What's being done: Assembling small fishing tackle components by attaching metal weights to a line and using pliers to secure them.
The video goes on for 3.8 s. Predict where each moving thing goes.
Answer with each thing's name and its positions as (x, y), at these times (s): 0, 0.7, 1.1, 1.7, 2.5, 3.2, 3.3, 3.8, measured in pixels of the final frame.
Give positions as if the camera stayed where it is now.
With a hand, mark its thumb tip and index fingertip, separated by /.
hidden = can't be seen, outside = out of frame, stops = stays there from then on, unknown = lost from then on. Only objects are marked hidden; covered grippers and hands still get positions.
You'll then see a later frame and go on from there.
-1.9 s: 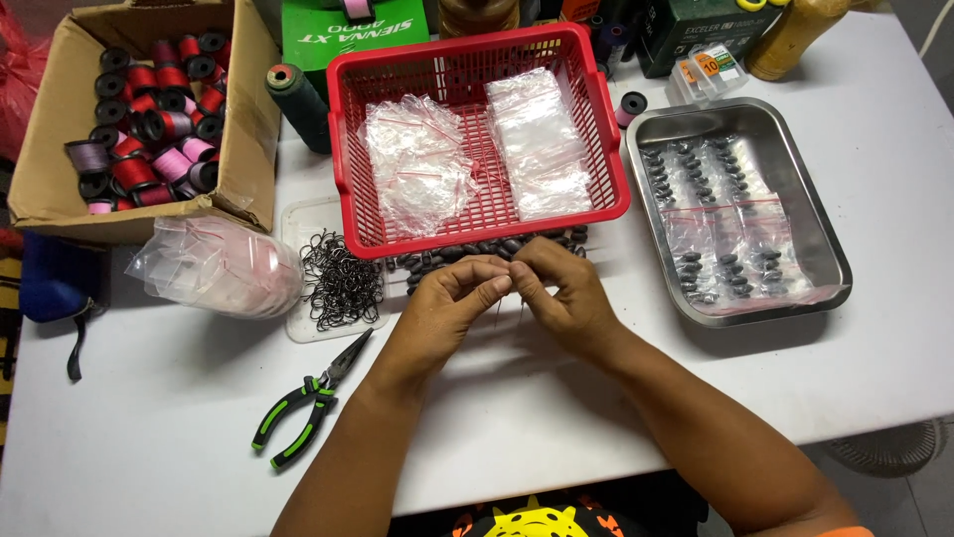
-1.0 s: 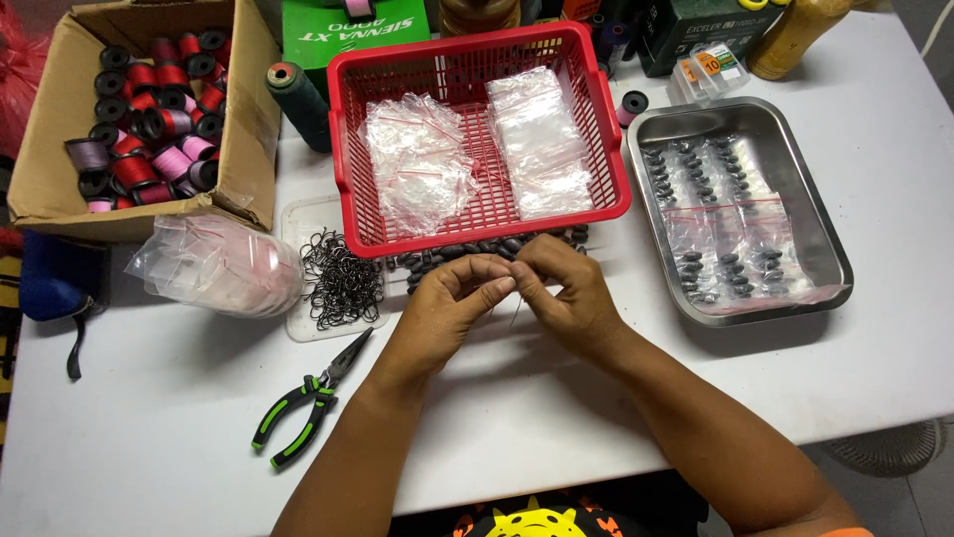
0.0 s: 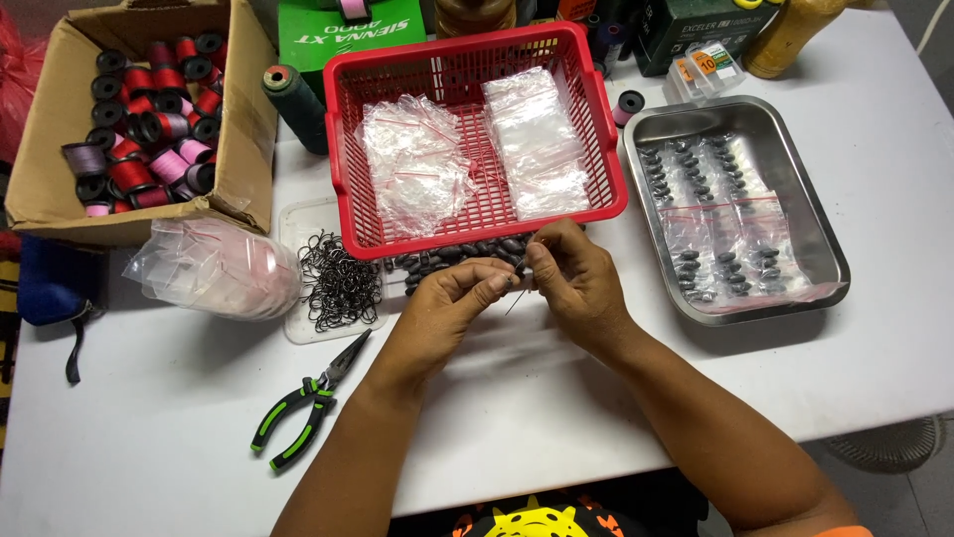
left hand: (509, 272)/(520, 280) (512, 271)/(520, 281) (508, 270)/(521, 275) (516, 281)/(524, 274) stops
right hand: (532, 246)/(525, 256) (514, 260)/(507, 273) (513, 258)/(510, 274) (545, 235)/(537, 249) (519, 252)/(515, 268) (541, 239)/(537, 255) stops

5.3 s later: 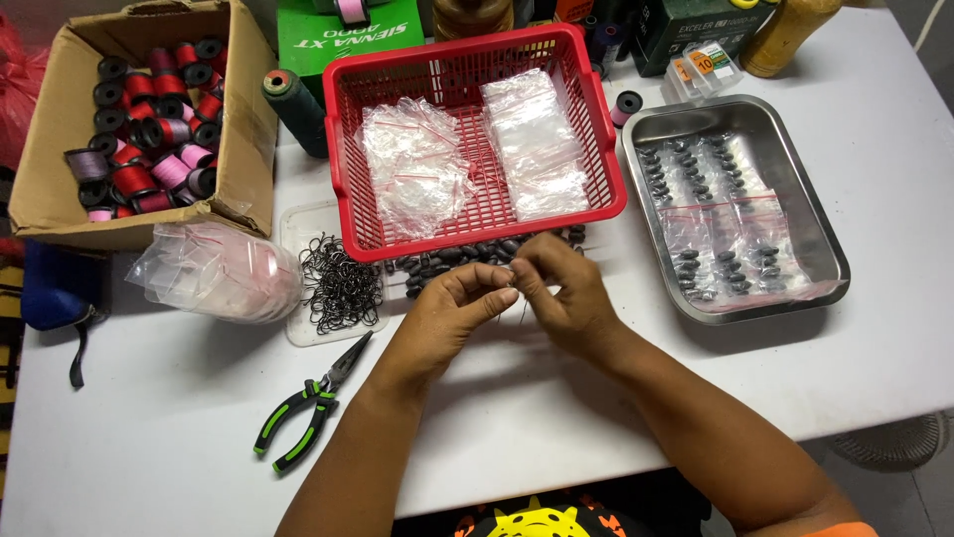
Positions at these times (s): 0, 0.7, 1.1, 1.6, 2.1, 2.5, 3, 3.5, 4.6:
thin metal wire: (525, 307) (528, 304) (523, 304) (598, 230) (589, 240) hidden hidden hidden hidden
left hand: (515, 290)/(513, 282) (518, 279)/(525, 282) (513, 280)/(520, 281) (505, 274)/(509, 268) (512, 279)/(520, 284) (524, 288)/(522, 285) (512, 279)/(516, 279) (511, 277)/(507, 264) (518, 284)/(509, 271)
right hand: (516, 256)/(515, 270) (533, 243)/(529, 259) (537, 237)/(533, 253) (633, 188)/(614, 209) (612, 204)/(600, 222) (606, 209)/(595, 224) (612, 209)/(597, 213) (633, 192)/(622, 191) (604, 185)/(595, 186)

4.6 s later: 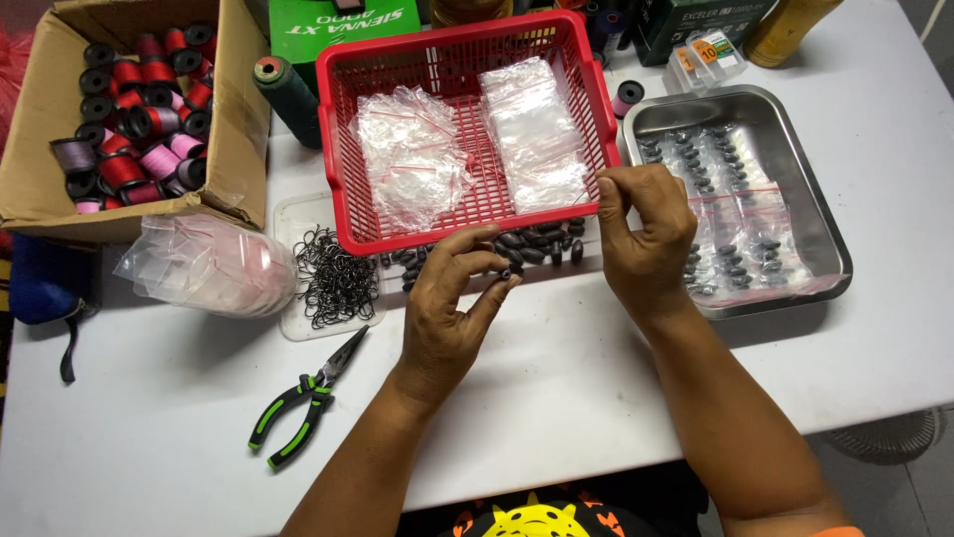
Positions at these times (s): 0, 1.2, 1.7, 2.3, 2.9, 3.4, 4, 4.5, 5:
small dark oval fishing weight: (505, 274) (523, 284) (529, 288) (528, 292) (523, 285) (512, 275) (509, 264) stops
small clear zip bag: hidden hidden hidden hidden (406, 129) (467, 122) (582, 194) (577, 200) (562, 222)
left hand: (516, 278)/(508, 265) (534, 291)/(529, 279) (539, 292)/(535, 279) (536, 296)/(527, 282) (529, 291)/(524, 277) (519, 278)/(515, 266) (515, 273)/(503, 254) (511, 268)/(507, 254) (515, 272)/(498, 260)
right hand: (605, 176)/(596, 178) (624, 168)/(601, 168) (514, 165)/(504, 165) (429, 190)/(423, 162) (419, 168)/(409, 131) (502, 132)/(496, 127) (573, 194)/(566, 192) (569, 205)/(562, 200) (553, 217)/(548, 213)

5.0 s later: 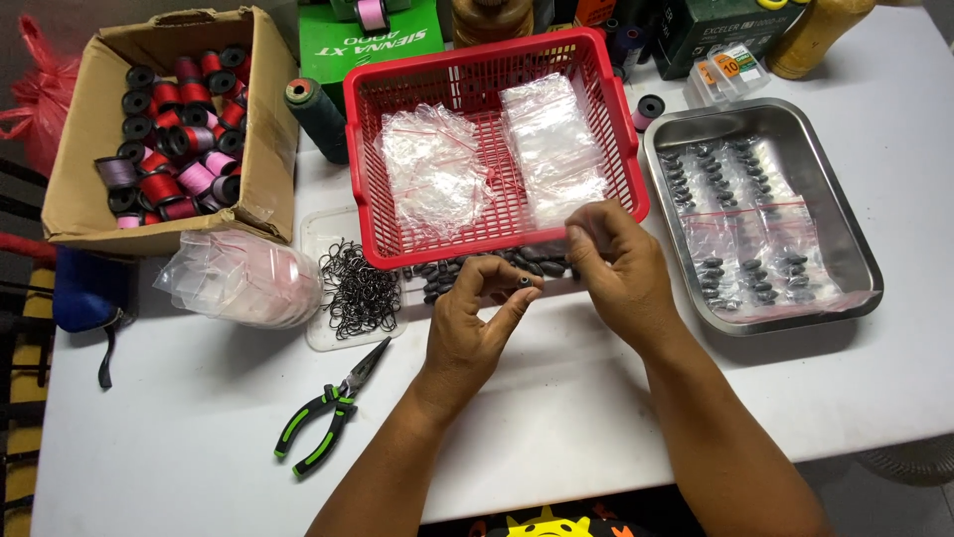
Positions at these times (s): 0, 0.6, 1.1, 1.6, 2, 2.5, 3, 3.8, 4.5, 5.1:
small dark oval fishing weight: (526, 280) (520, 280) (517, 271) (518, 273) (557, 244) (571, 228) (576, 232) (558, 245) (523, 275) (514, 284)
green and black pliers: (338, 398) (338, 398) (338, 398) (338, 398) (338, 398) (331, 409) (412, 397) (461, 351) (467, 342) (440, 365)
small clear zip bag: (584, 239) (522, 311) (513, 328) stops
left hand: (536, 288)/(520, 276) (532, 287)/(515, 265) (524, 282)/(515, 270) (514, 276)/(516, 268) (417, 387)/(401, 359) (350, 423)/(314, 394) (396, 409)/(419, 368) (487, 382)/(487, 365) (495, 368)/(488, 348) (483, 336)/(483, 356)
right hand: (574, 233)/(569, 229) (527, 299)/(538, 282) (533, 268)/(538, 259) (513, 287)/(513, 270) (557, 257)/(564, 238) (576, 234)/(575, 225) (577, 233)/(582, 226) (564, 248)/(568, 239) (530, 278)/(518, 271) (518, 283)/(510, 279)

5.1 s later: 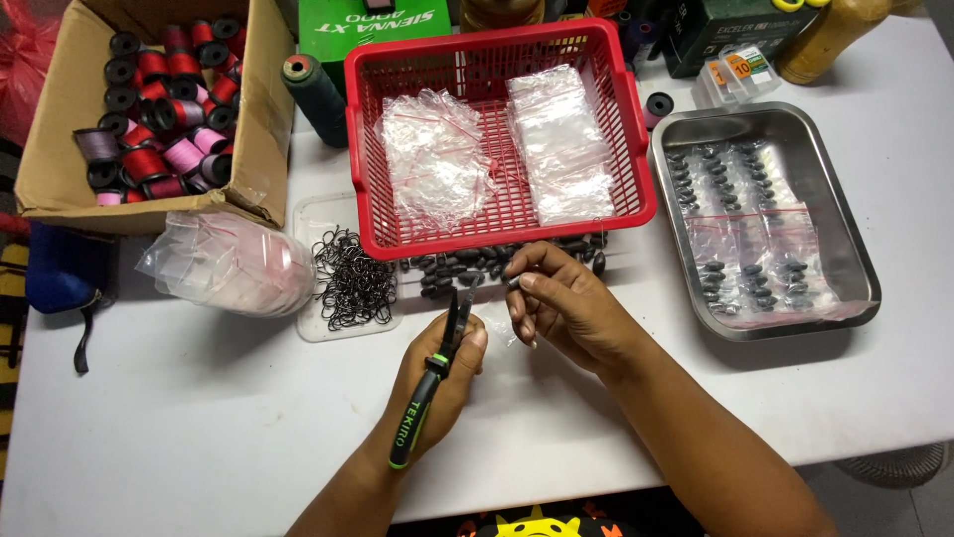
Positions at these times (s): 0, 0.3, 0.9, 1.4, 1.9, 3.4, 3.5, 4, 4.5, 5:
small dark oval fishing weight: (516, 280) (505, 284) (493, 296) (493, 296) (493, 294) (493, 298) (489, 307) (490, 306) (494, 298) (495, 296)
right hand: (521, 280)/(512, 275) (514, 284)/(498, 280) (496, 306)/(486, 288) (491, 307)/(485, 289) (490, 305)/(483, 291) (489, 310)/(486, 298) stops

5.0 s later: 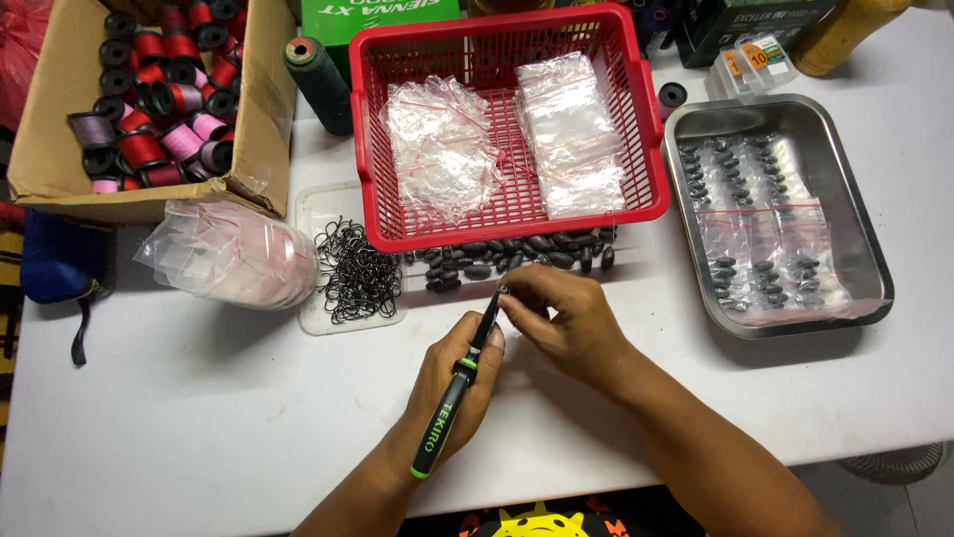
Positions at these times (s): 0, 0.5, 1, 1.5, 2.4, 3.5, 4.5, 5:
small dark oval fishing weight: (504, 289) (558, 253) (572, 243) (567, 246) (561, 238) (535, 270) (507, 304) (506, 300)
right hand: (501, 304)/(497, 292) (560, 256)/(550, 251) (578, 238)/(562, 243) (572, 250)/(564, 241) (570, 238)/(549, 227) (544, 269)/(535, 262) (509, 316)/(496, 308) (509, 309)/(495, 297)

